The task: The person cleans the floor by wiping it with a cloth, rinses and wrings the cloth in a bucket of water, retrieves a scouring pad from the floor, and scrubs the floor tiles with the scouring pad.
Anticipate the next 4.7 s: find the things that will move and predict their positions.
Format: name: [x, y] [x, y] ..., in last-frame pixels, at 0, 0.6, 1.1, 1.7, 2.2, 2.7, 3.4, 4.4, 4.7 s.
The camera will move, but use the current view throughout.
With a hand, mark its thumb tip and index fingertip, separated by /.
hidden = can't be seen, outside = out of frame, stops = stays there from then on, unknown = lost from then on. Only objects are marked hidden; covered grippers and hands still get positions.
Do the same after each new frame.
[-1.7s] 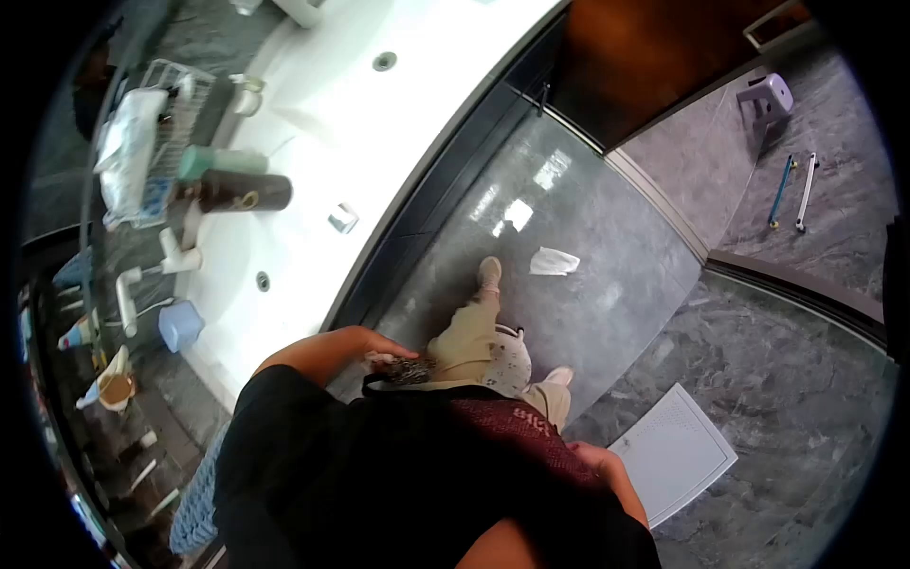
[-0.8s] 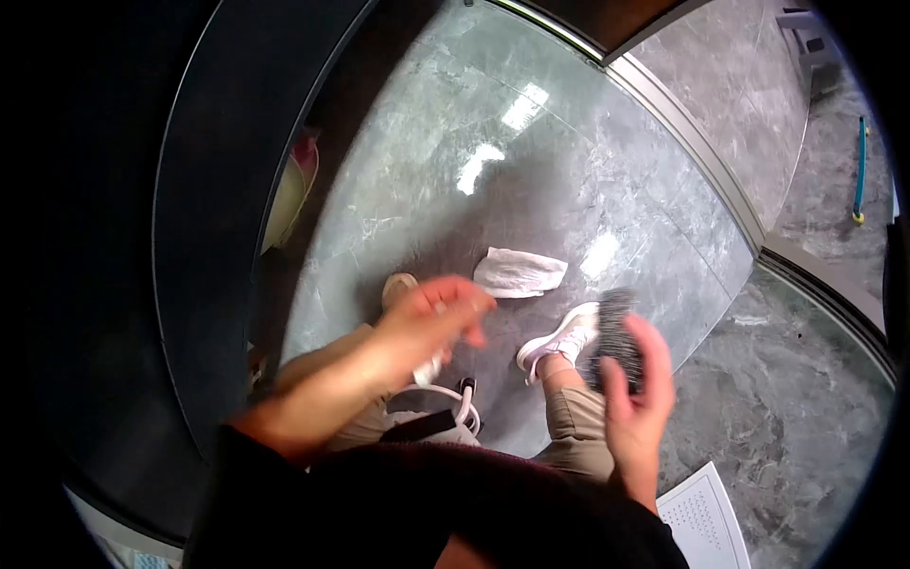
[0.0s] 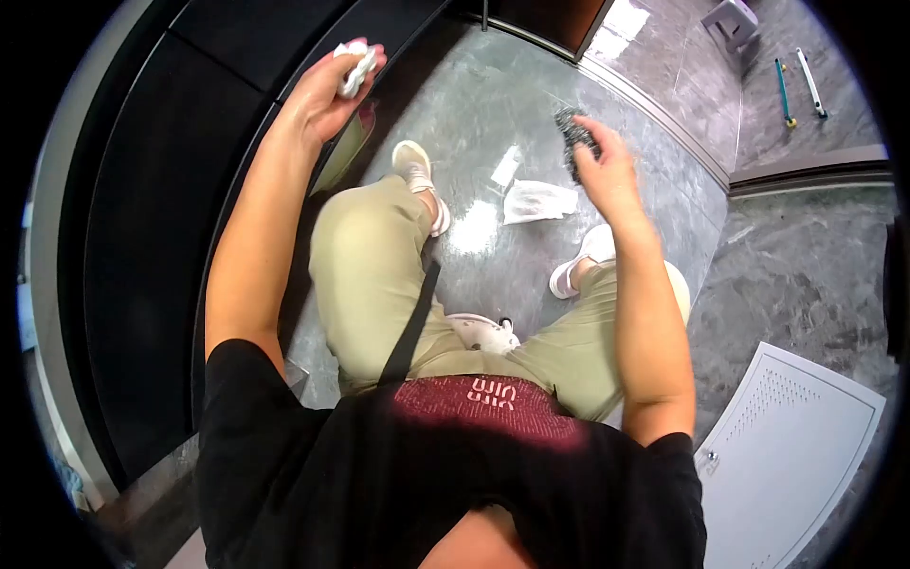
steel wool scouring pad: [574, 139] [510, 131] [452, 127] [483, 76] [486, 72] [455, 89] [452, 146] [431, 136] [429, 110]
crumpled white tissue: [355, 67] [403, 148] stops
left hand: [357, 59]/[365, 44] [409, 137]/[409, 141] [407, 142]/[407, 141] stops
right hand: [580, 147]/[578, 124] [515, 134]/[513, 128] [447, 129]/[442, 129] [476, 77]/[480, 80] [482, 70]/[483, 70] [448, 86]/[446, 95] [453, 160]/[444, 150] [430, 148]/[424, 138] [421, 118]/[415, 109]

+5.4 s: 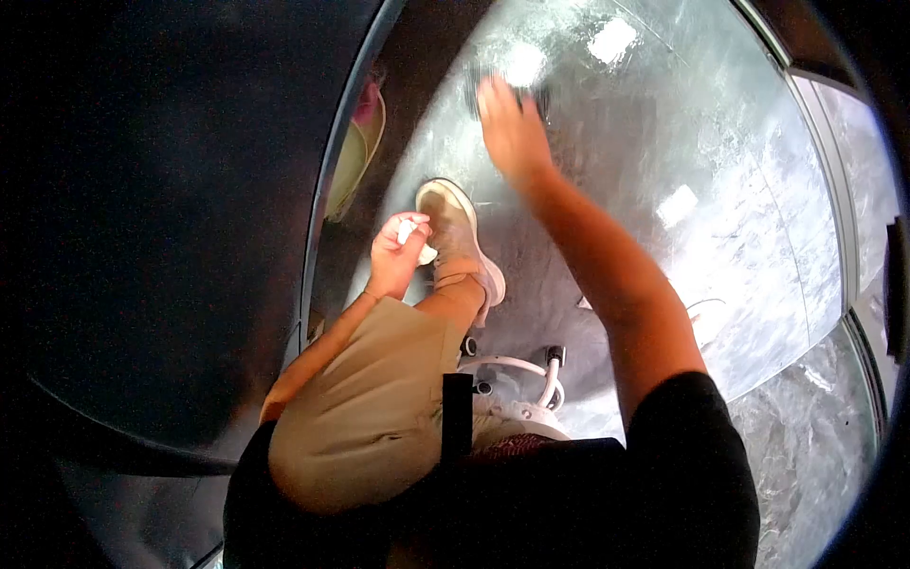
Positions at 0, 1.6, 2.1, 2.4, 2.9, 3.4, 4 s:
steel wool scouring pad: [508, 98] [550, 81] [609, 82] [565, 151] [544, 165] [571, 90] [678, 55]
crumpled white tissue: [415, 239] [418, 249] [417, 253] [420, 260] [442, 256] [453, 243] [447, 227]
left hand: [425, 230]/[427, 222] [429, 237]/[431, 228] [426, 242]/[428, 235] [428, 247]/[428, 240] [450, 245]/[451, 237] [462, 230]/[463, 222] [459, 217]/[460, 208]
right hand: [497, 127]/[490, 98] [531, 110]/[533, 90] [587, 102]/[579, 75] [564, 168]/[553, 142] [536, 180]/[534, 160] [556, 108]/[564, 86] [658, 68]/[652, 40]

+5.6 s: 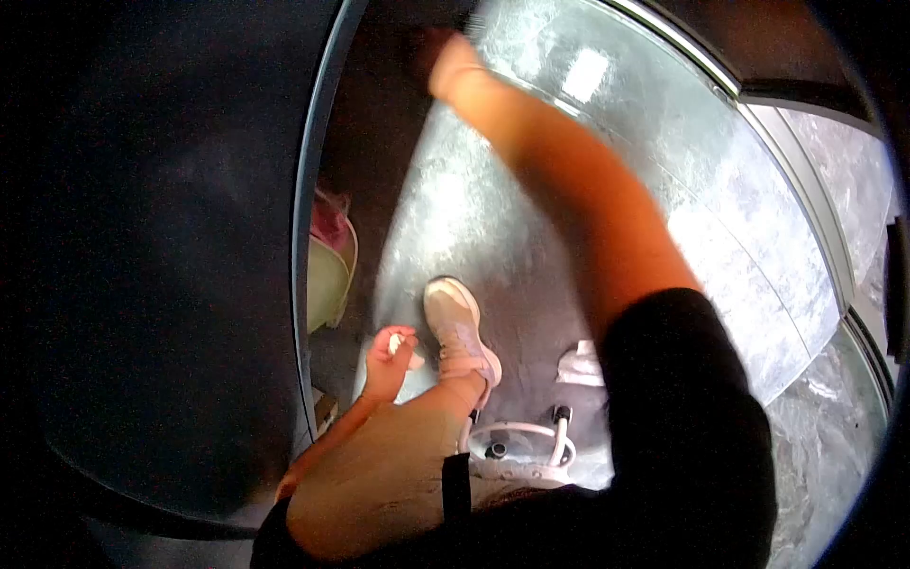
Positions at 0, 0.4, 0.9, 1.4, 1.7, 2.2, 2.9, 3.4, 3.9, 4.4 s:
steel wool scouring pad: [441, 43] [513, 66] [511, 65] [491, 56] [511, 61] [538, 43] [599, 31] [606, 55] [780, 213] [696, 123]
right hand: [427, 57]/[425, 47] [491, 91]/[478, 74] [485, 93]/[468, 75] [464, 88]/[448, 67] [487, 84]/[473, 66] [505, 45]/[505, 26] [585, 37]/[582, 27] [586, 56]/[582, 51] [764, 198]/[768, 190] [685, 142]/[682, 115]

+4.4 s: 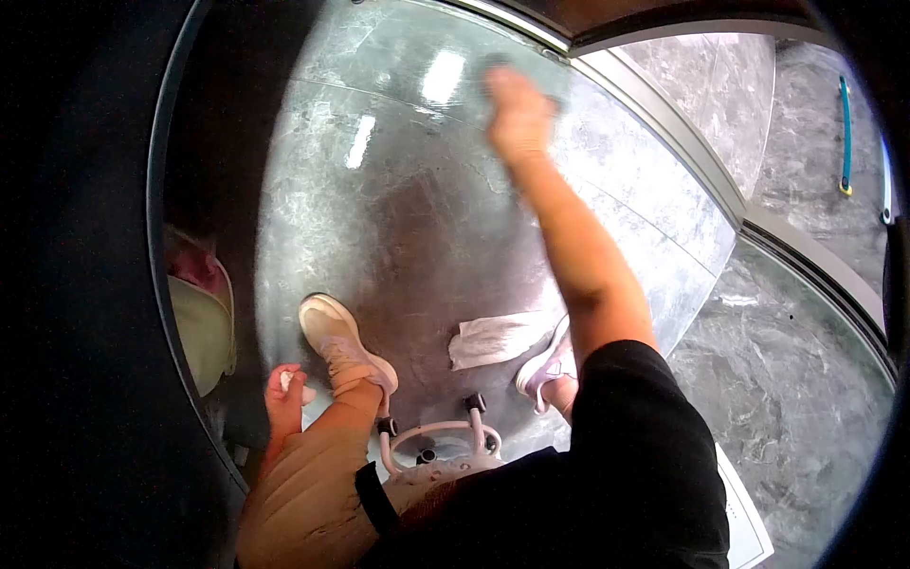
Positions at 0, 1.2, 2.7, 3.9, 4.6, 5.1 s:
steel wool scouring pad: [522, 85] [606, 152] [366, 169] [327, 226] [312, 141] [322, 303]
crumpled white tissue: [290, 381] [289, 391] [293, 397] [295, 390] [293, 391] [316, 351]
left hand: [301, 376]/[298, 369] [297, 383]/[294, 376] [301, 386]/[298, 380] [303, 382]/[301, 375] [299, 382]/[299, 375] [292, 335]/[310, 318]
right hand: [514, 106]/[506, 82] [587, 149]/[590, 137] [344, 180]/[350, 173] [315, 224]/[315, 224] [295, 164]/[298, 157] [322, 334]/[318, 306]

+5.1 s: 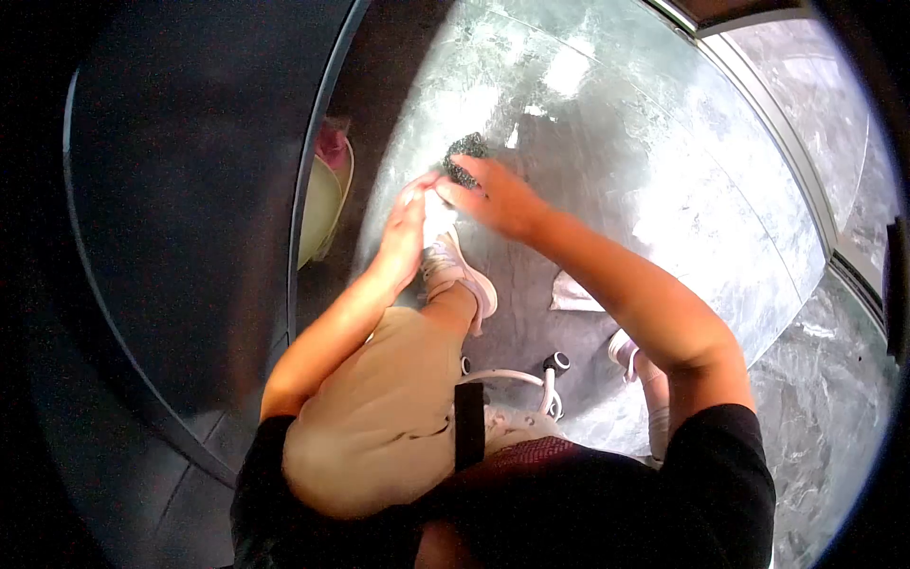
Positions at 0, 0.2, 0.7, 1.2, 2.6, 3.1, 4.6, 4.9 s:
steel wool scouring pad: [466, 158] [474, 183] [479, 174] [499, 142] [550, 142] [489, 67] [517, 28] [583, 56]
crumpled white tissue: [437, 216] [579, 210] [703, 357] [707, 365] [711, 363] [709, 363] [702, 375] [701, 373]
left hand: [419, 190]/[440, 184] [504, 207]/[521, 191] [494, 195]/[470, 169] [509, 140]/[501, 111] [547, 144]/[551, 116] [502, 84]/[494, 61] [522, 29]/[522, 18] [571, 49]/[590, 40]
right hand: [453, 192]/[456, 168] [591, 213]/[576, 181] [713, 357]/[714, 347] [715, 364]/[718, 350] [716, 363]/[718, 349] [714, 362]/[718, 348] [706, 375]/[709, 360] [706, 373]/[708, 358]

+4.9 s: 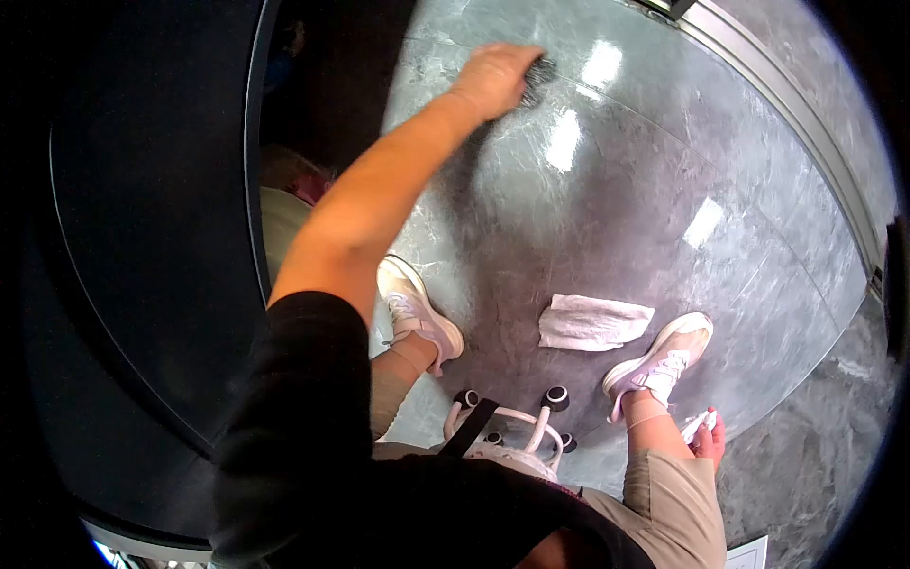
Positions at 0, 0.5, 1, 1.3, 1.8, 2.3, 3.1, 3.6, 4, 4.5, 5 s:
steel wool scouring pad: [532, 78] [472, 56] [442, 53] [504, 60] [432, 46] [480, 61] [514, 72] [465, 56] [605, 107] [557, 90] [543, 79]
left hand: [514, 75]/[535, 58] [480, 54]/[473, 37] [451, 42]/[461, 37] [516, 59]/[528, 57] [434, 44]/[443, 37] [494, 55]/[500, 51] [526, 66]/[534, 62] [477, 60]/[478, 49] [615, 120]/[630, 113] [569, 93]/[580, 86] [575, 90]/[580, 88]

